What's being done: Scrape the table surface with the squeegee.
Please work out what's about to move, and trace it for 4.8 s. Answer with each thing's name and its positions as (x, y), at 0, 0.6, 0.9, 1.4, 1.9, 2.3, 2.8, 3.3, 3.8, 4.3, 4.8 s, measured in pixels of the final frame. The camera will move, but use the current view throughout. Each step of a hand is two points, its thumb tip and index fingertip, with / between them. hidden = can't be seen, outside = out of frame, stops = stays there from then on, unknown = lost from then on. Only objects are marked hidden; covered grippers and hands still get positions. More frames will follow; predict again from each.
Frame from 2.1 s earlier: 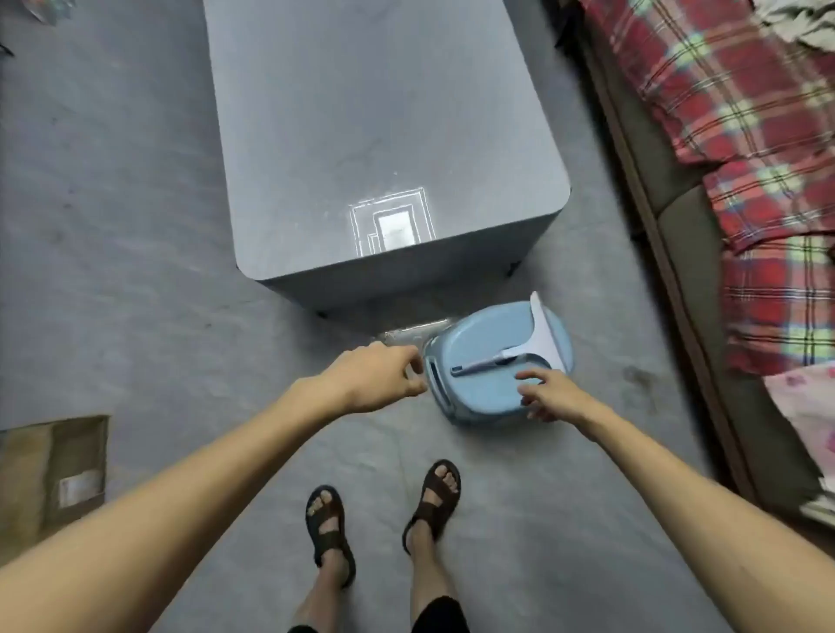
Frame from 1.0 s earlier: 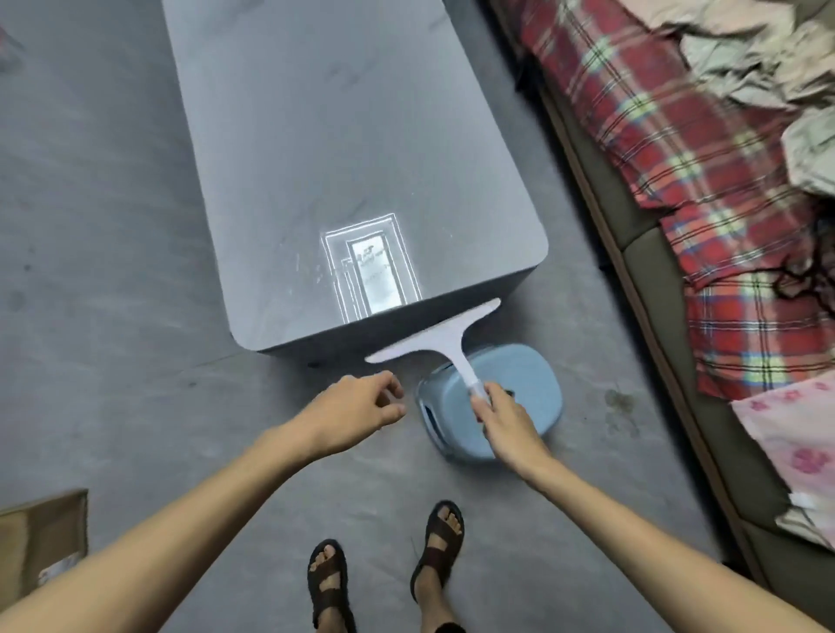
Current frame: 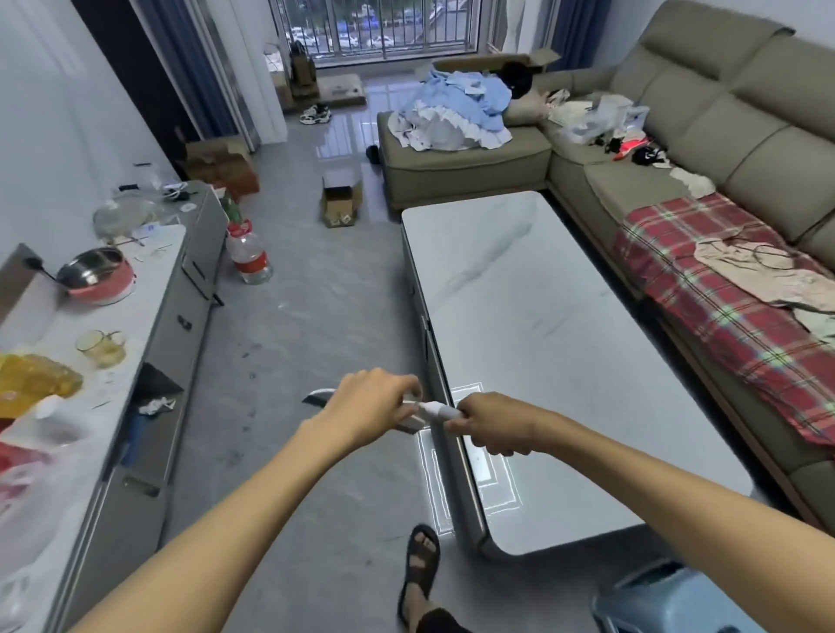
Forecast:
white squeegee: (425, 410) (419, 219) (428, 188) (467, 167) (498, 174) (534, 176) (523, 183) (523, 186) (524, 193) (531, 175) (493, 190)
left hand: (409, 397)/(410, 386) (371, 216)/(370, 218) (389, 178)/(387, 183) (438, 151)/(437, 156) (458, 173)/(460, 177) (473, 200)/(475, 199) (470, 205)/(474, 205) (468, 205)/(472, 204) (467, 200)/(471, 203) (467, 193)/(469, 192) (460, 191)/(463, 192)
right hand: (450, 416)/(470, 428) (435, 229)/(434, 227) (438, 195)/(440, 205) (472, 175)/(474, 176) (495, 179)/(494, 188) (529, 184)/(531, 183) (517, 192)/(524, 188) (520, 193)/(528, 190) (518, 200)/(523, 203) (528, 181)/(527, 181) (492, 202)/(497, 198)

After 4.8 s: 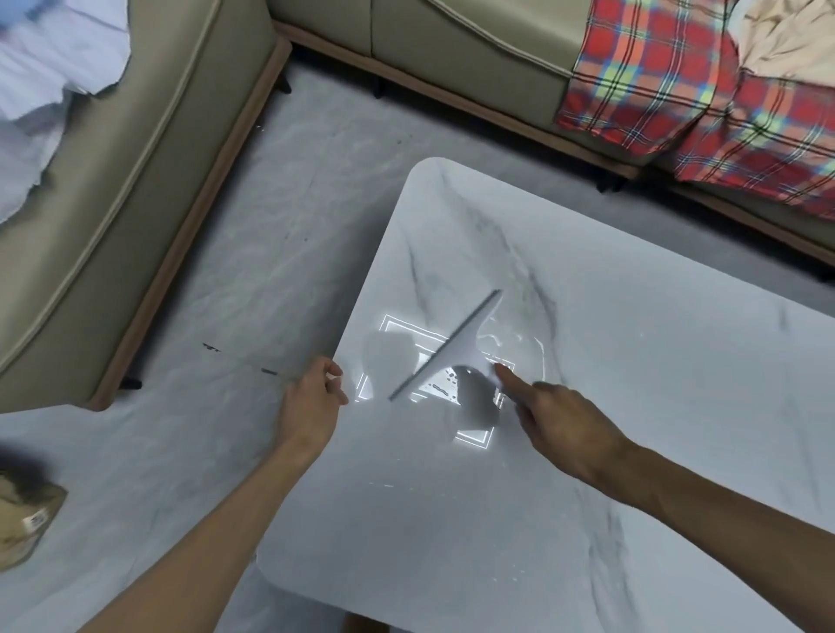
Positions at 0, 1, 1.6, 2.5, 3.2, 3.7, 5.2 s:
white squeegee: (466, 352) (506, 450) (280, 605) (285, 609) (298, 515) (494, 490) outside
left hand: (326, 385)/(337, 379) (362, 503)/(352, 478) (261, 595)/(241, 556) (254, 588)/(250, 557) (266, 558)/(262, 537) (327, 556)/(330, 536) (382, 622)/(378, 606)
right hand: (525, 408)/(498, 362) (570, 473)/(537, 448) (349, 598)/(320, 569) (344, 600)/(321, 577) (360, 490)/(340, 478) (563, 533)/(545, 500) outside/(479, 632)

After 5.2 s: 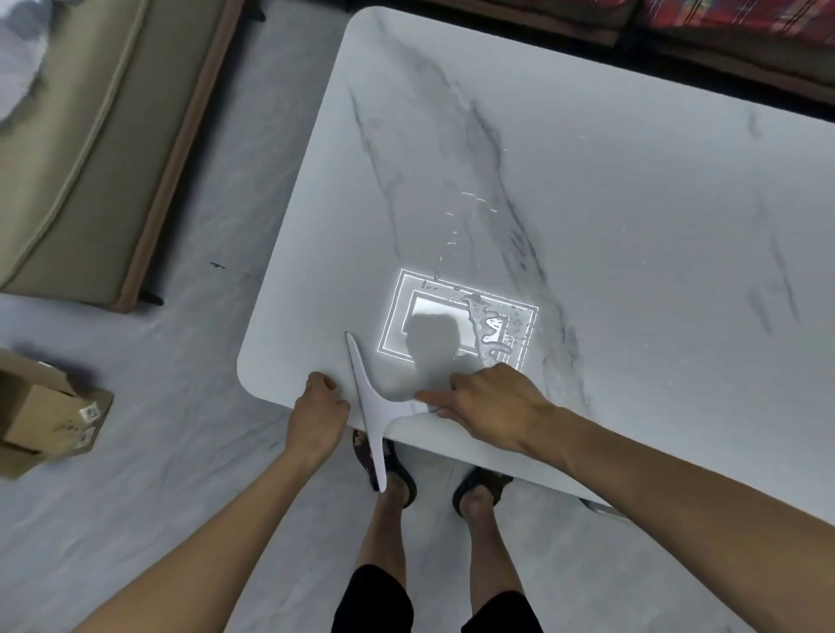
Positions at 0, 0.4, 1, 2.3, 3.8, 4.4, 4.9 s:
white squeegee: (381, 410) (488, 387) (426, 425) (611, 263) (606, 30) (635, 149) (507, 79)
left hand: (338, 401)/(334, 389) (409, 426)/(401, 406) (344, 407)/(334, 394) (430, 320)/(430, 312) (411, 239)/(415, 232) (412, 255)/(413, 246) (402, 272)/(411, 259)
right hand: (438, 404)/(415, 391) (559, 381)/(529, 366) (469, 405)/(448, 398) (685, 271)/(662, 265) (630, 61)/(627, 75) (659, 173)/(652, 164) (534, 129)/(525, 100)

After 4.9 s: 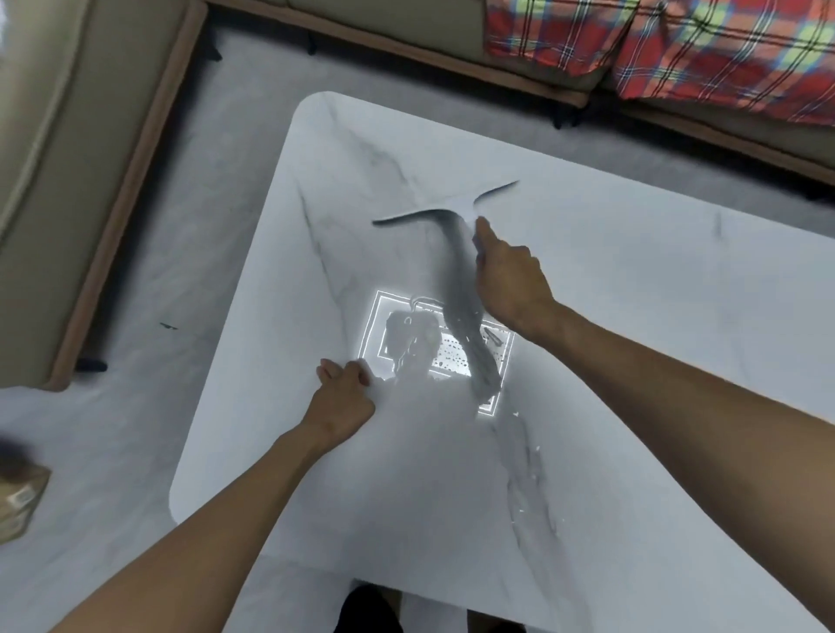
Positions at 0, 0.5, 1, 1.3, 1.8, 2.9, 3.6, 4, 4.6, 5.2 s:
white squeegee: (461, 205) (523, 347) (621, 409) (497, 507) (302, 541) (444, 558) (713, 585) outside (417, 529) (672, 546)
left hand: (350, 403)/(361, 382) (392, 439)/(390, 421) (416, 480)/(410, 462) (367, 486)/(362, 472) (247, 523)/(235, 510) (368, 538)/(367, 540) (513, 599)/(508, 593) (392, 604)/(384, 591) (383, 569)/(375, 551) (503, 591)/(501, 569)
right hand: (490, 261)/(481, 224) (600, 418)/(570, 368) (701, 455)/(664, 417) (560, 526)/(524, 495) (353, 518)/(336, 506) (511, 575)/(485, 546) (814, 632)/(766, 584) (534, 630)/(501, 600) (475, 529)/(457, 512) (761, 609)/(730, 566)

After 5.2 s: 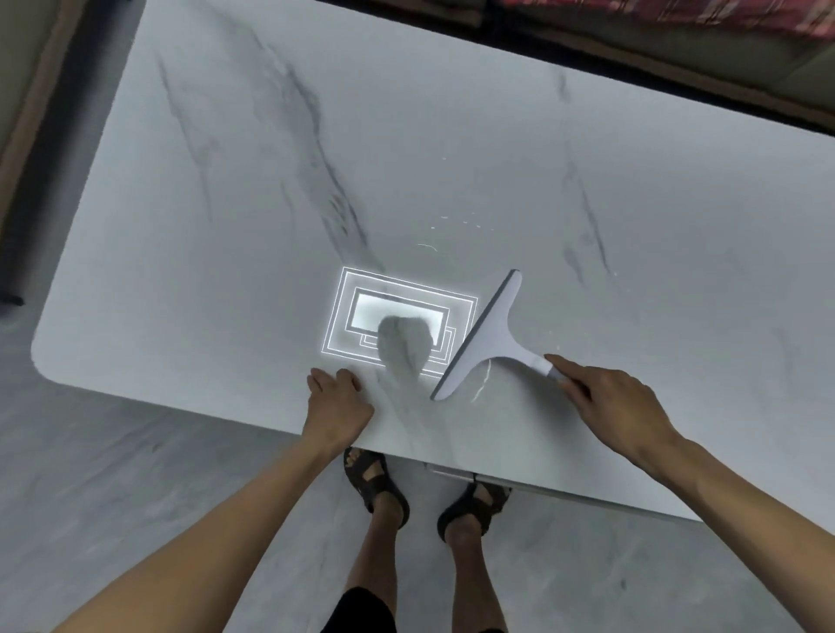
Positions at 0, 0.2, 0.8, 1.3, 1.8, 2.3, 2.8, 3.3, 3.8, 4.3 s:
white squeegee: (493, 339) (531, 353) (525, 418) (371, 469) (580, 436) (622, 354) (478, 30) (495, 72) (591, 96) (580, 83)
left hand: (353, 408)/(356, 394) (390, 418)/(391, 404) (385, 424)/(376, 420) (341, 469)/(342, 448) (424, 450)/(428, 444) (446, 362)/(439, 353) (378, 210)/(377, 211) (382, 222)/(383, 214) (401, 234)/(397, 223) (405, 238)/(398, 229)
right hand: (561, 373)/(544, 351) (597, 388)/(577, 368) (615, 441)/(578, 412) (434, 466)/(416, 452) (664, 459)/(634, 439) (704, 370)/(671, 350) (511, 73)/(504, 64) (549, 113)/(537, 98) (647, 126)/(639, 104) (627, 130)/(618, 112)

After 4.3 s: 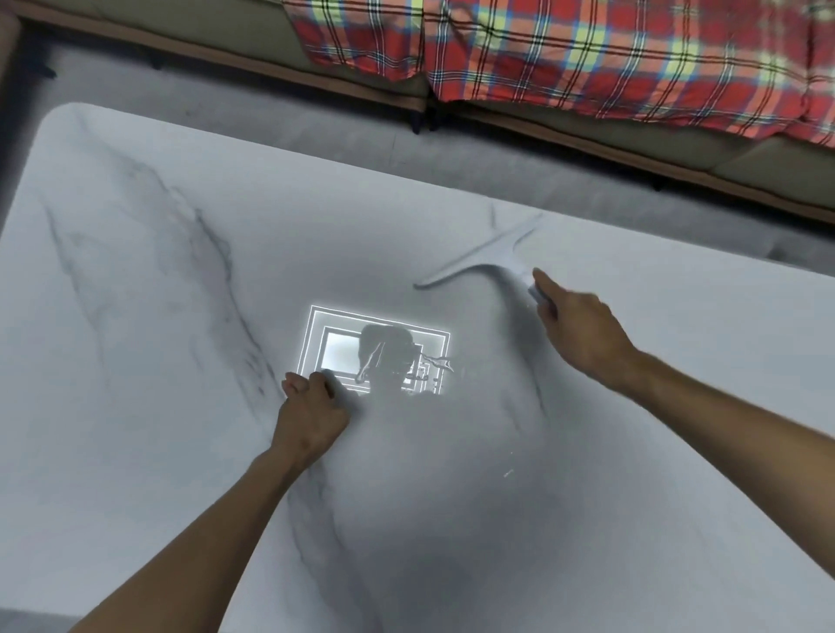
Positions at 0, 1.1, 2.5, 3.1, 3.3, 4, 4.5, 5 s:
white squeegee: (500, 255) (430, 362) (346, 406) (569, 484) (619, 503) outside outside outside
left hand: (323, 410)/(319, 390) (351, 499)/(344, 476) (313, 539)/(305, 520) (435, 594)/(427, 560) (462, 612)/(455, 591) outside outside outside
right hand: (547, 311)/(540, 284) (500, 404)/(471, 365) (413, 443)/(392, 406) (658, 519)/(623, 487) (708, 537)/(669, 503) outside outside/(634, 622) outside

